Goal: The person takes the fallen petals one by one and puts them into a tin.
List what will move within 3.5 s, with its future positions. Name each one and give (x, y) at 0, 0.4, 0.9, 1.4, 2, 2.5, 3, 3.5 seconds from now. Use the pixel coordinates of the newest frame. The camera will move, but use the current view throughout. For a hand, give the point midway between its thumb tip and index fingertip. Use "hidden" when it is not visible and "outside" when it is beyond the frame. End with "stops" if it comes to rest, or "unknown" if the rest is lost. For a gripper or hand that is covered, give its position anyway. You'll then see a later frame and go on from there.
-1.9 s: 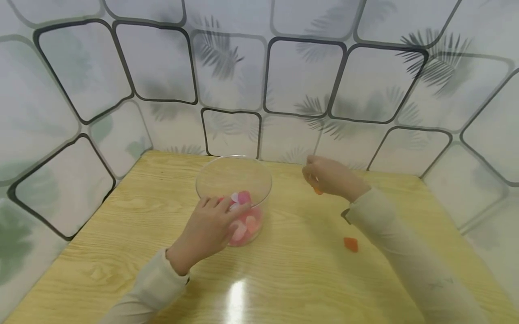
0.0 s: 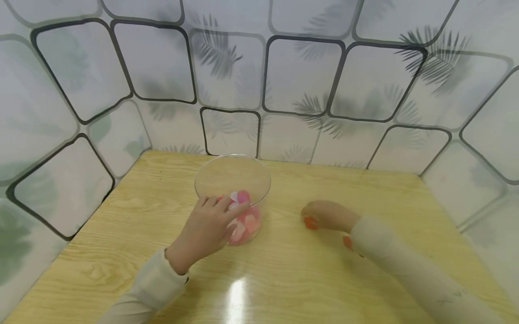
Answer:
orange petal: (311, 223) (312, 223) (312, 219) (263, 159) (246, 223) stops
orange petal: (348, 242) (348, 242) (348, 242) (348, 242) (348, 242) (348, 242) (350, 240) (334, 213)
right hand: (306, 218) (310, 221) (313, 211) (268, 158) (260, 176) (343, 227) (349, 241) (332, 215)

